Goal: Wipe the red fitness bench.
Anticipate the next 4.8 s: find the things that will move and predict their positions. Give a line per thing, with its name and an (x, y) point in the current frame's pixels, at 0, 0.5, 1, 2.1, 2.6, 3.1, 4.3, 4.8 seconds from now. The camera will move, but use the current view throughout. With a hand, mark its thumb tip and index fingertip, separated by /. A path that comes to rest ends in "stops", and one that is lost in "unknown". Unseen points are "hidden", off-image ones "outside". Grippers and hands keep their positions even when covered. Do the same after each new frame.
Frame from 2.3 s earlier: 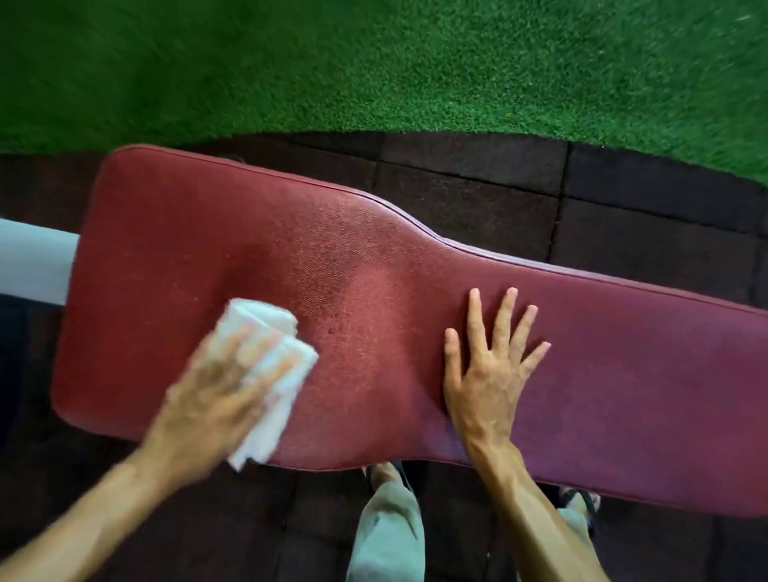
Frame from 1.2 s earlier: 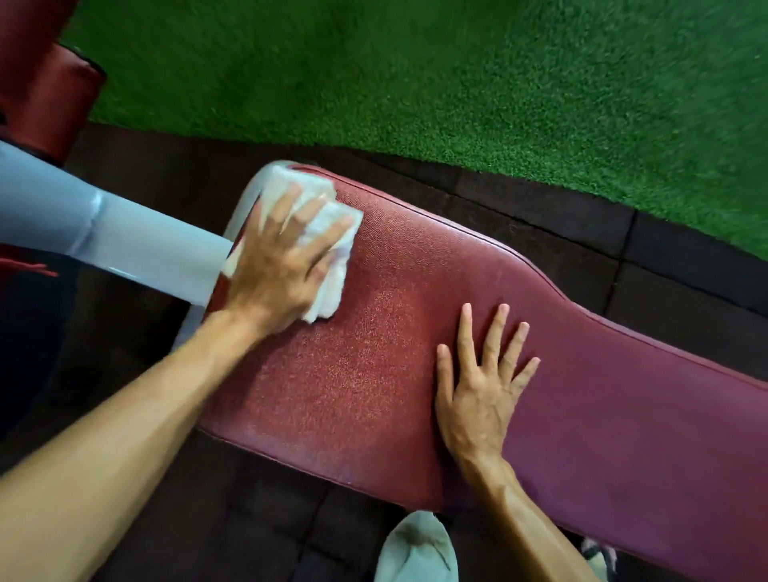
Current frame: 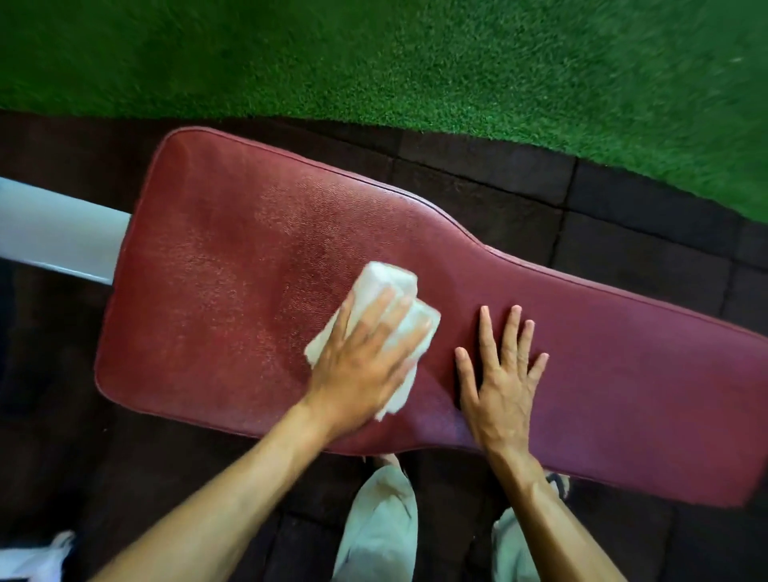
folded white towel: (378, 336) (445, 339) (522, 341) (669, 381) (681, 371) (732, 427) (737, 438) outside
left hand: (406, 350)/(421, 314) (472, 355)/(488, 321) (554, 354)/(566, 320) (697, 397)/(705, 363) (712, 383)/(711, 349) (661, 394)/(657, 354) (652, 394)/(660, 355) outside/(749, 475)
right hand: (462, 353)/(488, 313) (517, 373)/(541, 335) (587, 402)/(609, 364) (717, 438)/(728, 401) (731, 446)/(742, 409) (731, 426)/(751, 390) (689, 427)/(731, 399) outside

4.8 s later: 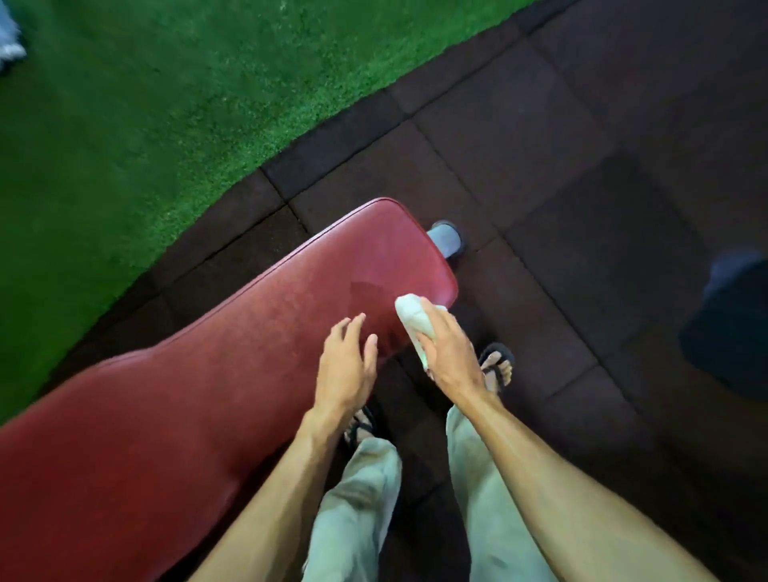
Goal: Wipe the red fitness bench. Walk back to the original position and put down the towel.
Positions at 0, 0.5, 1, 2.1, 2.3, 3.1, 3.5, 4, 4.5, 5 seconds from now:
folded white towel: (420, 326) outside outside outside outside outside outside outside outside outside
left hand: (372, 338)/(363, 317) (698, 378)/(671, 363) outside outside outside outside outside outside outside outside
right hand: (418, 334)/(422, 298) outside outside outside outside outside outside outside outside outside

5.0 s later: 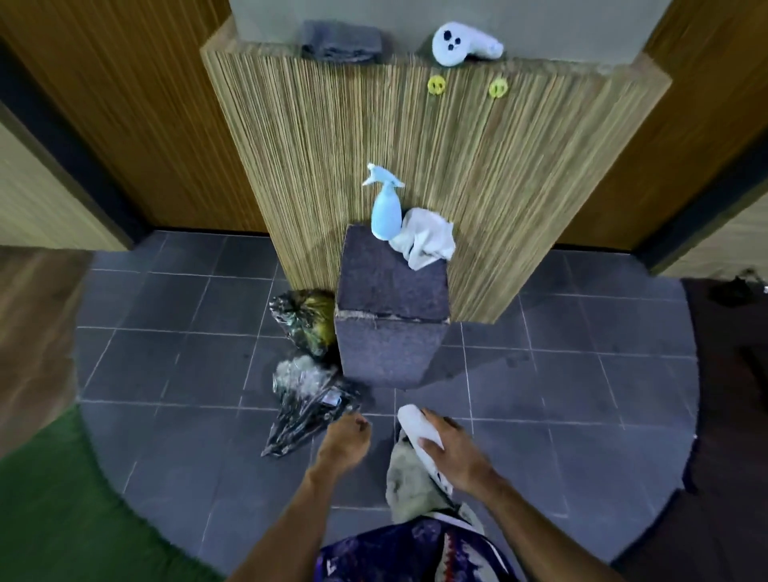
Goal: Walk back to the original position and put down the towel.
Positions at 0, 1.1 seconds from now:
folded white towel: (424, 444) (409, 283)
left hand: (363, 424)/(364, 433) (367, 286)/(363, 267)
right hand: (422, 437)/(425, 407) (403, 302)/(389, 285)

